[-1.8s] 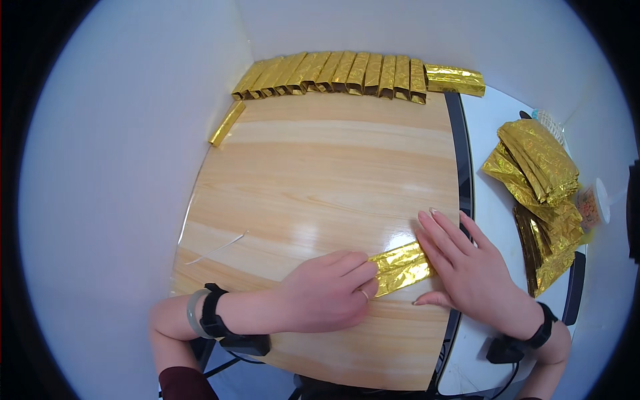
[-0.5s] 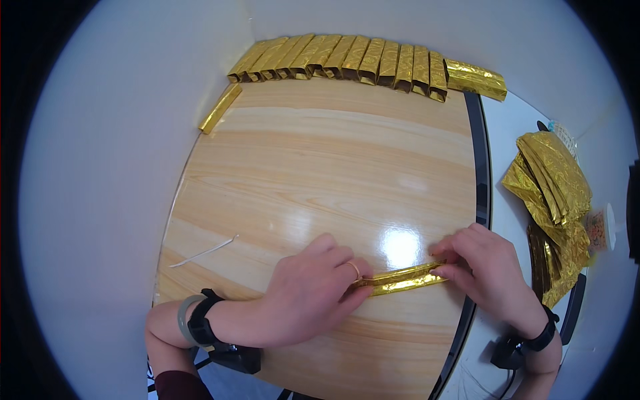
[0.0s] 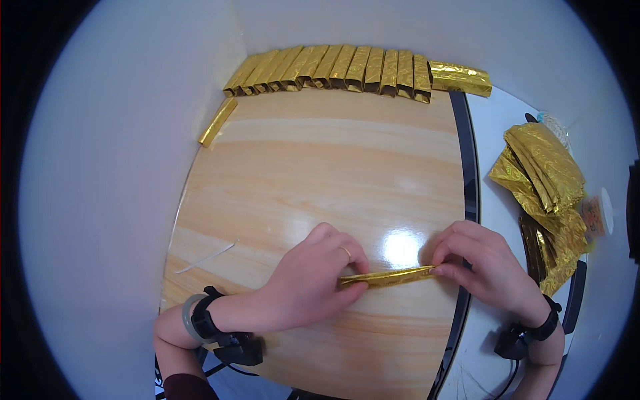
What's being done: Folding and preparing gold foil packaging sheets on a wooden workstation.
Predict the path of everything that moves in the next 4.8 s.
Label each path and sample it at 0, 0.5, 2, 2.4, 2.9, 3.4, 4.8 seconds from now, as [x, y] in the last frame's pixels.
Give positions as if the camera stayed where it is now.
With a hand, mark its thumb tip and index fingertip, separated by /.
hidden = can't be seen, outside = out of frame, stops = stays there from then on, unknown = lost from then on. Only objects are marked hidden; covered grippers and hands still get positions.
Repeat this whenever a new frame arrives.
gold foil sheet folded into a sleeve: [388, 277] [397, 273] [389, 257] [391, 255] [392, 257] [392, 254] [395, 249]
left hand: [359, 285]/[361, 271] [362, 294]/[372, 283] [359, 290]/[393, 273] [359, 292]/[392, 275] [340, 306]/[369, 286] [334, 314]/[364, 283] [387, 226]/[409, 182]
right hand: [437, 274]/[442, 261] [439, 278]/[433, 267] [429, 301]/[430, 229] [409, 325]/[415, 238] [421, 308]/[428, 228] [393, 327]/[387, 253] [417, 305]/[417, 226]

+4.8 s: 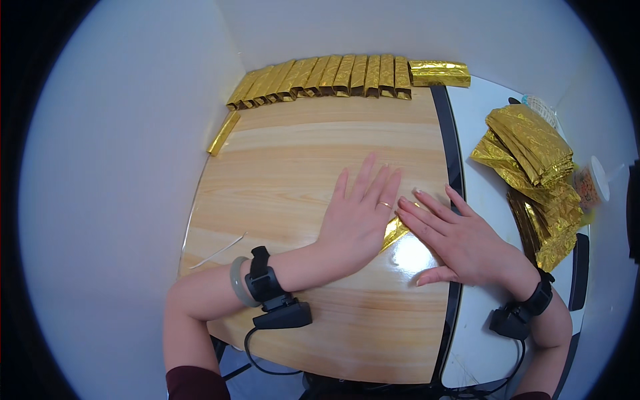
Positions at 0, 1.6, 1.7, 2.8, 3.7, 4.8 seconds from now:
gold foil sheet folded into a sleeve: [388, 233] [389, 229] [389, 229] [424, 241] [414, 242] [400, 324]
left hand: [381, 214]/[395, 170] [389, 244]/[383, 189] [389, 244]/[385, 189] [401, 260]/[400, 281] [418, 279]/[420, 195] [397, 323]/[405, 320]
right hand: [414, 286]/[406, 210] [417, 221]/[420, 202] [417, 220]/[422, 202] [467, 213]/[458, 214] [435, 284]/[445, 202] [441, 324]/[444, 303]

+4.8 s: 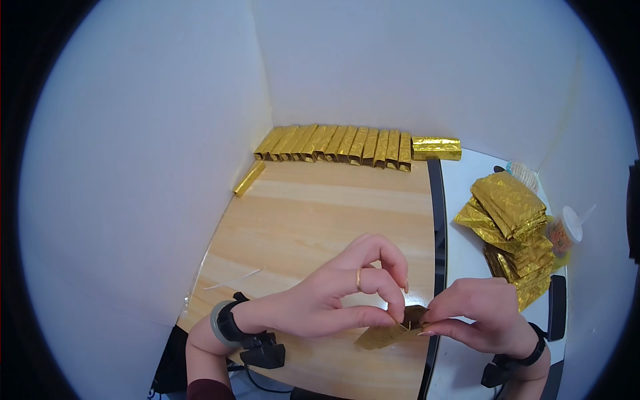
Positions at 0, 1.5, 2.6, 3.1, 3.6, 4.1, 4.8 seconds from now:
gold foil sheet folded into a sleeve: [392, 329] [381, 353] [386, 295] [417, 227] [404, 252] [402, 338] [396, 344]
left hand: [390, 326]/[396, 321] [399, 332]/[395, 329] [372, 256]/[369, 235] [358, 245]/[345, 215] [351, 231]/[357, 221] [390, 328]/[403, 310] [390, 312]/[397, 304]
right hand: [422, 334]/[424, 315] [417, 334]/[409, 322] [434, 290]/[434, 285] [479, 241]/[479, 247] [505, 222]/[492, 231] [417, 322]/[412, 289] [423, 327]/[424, 309]

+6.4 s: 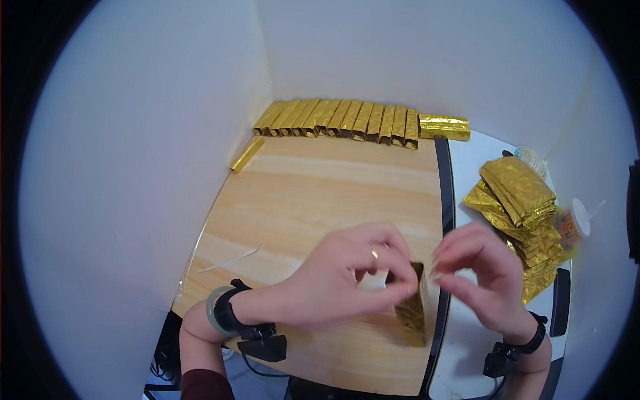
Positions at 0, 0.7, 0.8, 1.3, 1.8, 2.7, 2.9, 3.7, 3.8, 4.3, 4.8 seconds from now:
gold foil sheet folded into a sleeve: [409, 304] [422, 241] [422, 242] [435, 232] [434, 221] [426, 209] [426, 203] [421, 199] [424, 203] [424, 216] [418, 208]
left hand: [398, 289]/[405, 286] [363, 223]/[366, 197] [363, 227]/[368, 203] [370, 238]/[375, 222] [366, 238]/[373, 215] [361, 228]/[372, 207] [356, 217]/[359, 190] [361, 222]/[371, 199] [361, 221]/[367, 196] [364, 226]/[369, 208] [360, 203]/[362, 184]
right hand: [436, 287]/[437, 265] [461, 267]/[469, 239] [461, 269]/[468, 241] [469, 264]/[476, 232] [486, 251]/[498, 237] [493, 224]/[495, 194] [484, 239]/[493, 206] [490, 220]/[494, 193] [474, 240]/[477, 214] [477, 227]/[482, 213] [464, 241]/[477, 196]

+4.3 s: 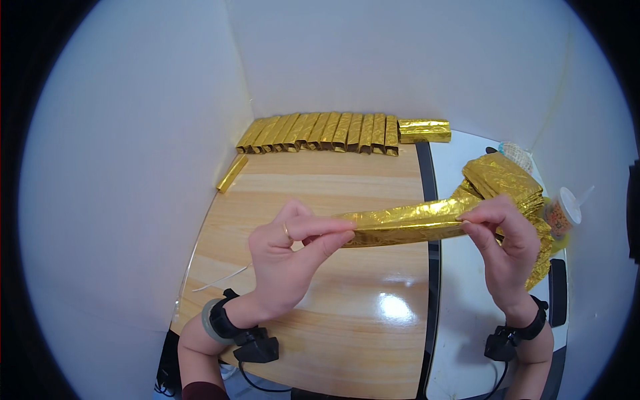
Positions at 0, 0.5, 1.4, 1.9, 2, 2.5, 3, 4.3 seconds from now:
gold foil sheet folded into a sleeve: [405, 223] [398, 215] [420, 186] [429, 146] stops
left hand: [344, 238]/[346, 221] [339, 216]/[341, 197] [343, 208]/[345, 194] [347, 216]/[353, 204] [346, 216]/[354, 205] [350, 227]/[360, 220] [364, 236]/[374, 232] [340, 219]/[349, 206]
right hand: [459, 230]/[462, 215] [447, 244]/[455, 199] [442, 201]/[433, 179] [450, 156]/[443, 132] [450, 152]/[448, 128] [561, 281]/[506, 230] unknown

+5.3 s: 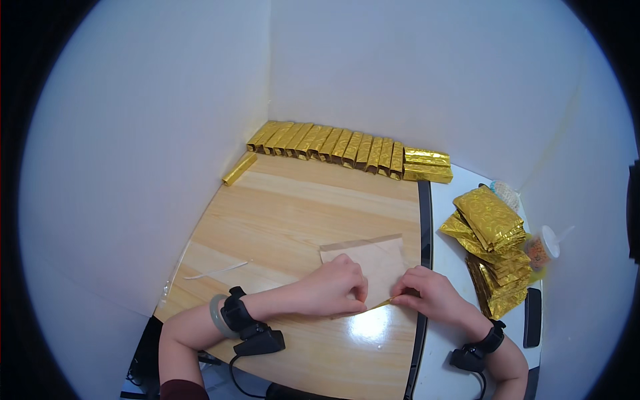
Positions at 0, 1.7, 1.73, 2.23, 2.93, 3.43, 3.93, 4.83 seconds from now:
gold foil sheet with tan paper backing: [365, 273] [361, 282] [361, 282] [361, 278] [359, 277] [358, 276] [360, 275] [378, 290]
left hand: [361, 311]/[354, 303] [355, 333]/[352, 321] [356, 332]/[352, 319] [354, 319]/[361, 309] [338, 319]/[368, 313] [336, 328]/[355, 313] [318, 343]/[323, 328] [344, 292]/[345, 253]
right hand: [395, 302]/[398, 296] [399, 309]/[403, 303] [400, 308]/[403, 303] [398, 302]/[403, 296] [374, 350]/[387, 313] [387, 333]/[414, 289] [379, 352]/[399, 299] [382, 380]/[370, 352]

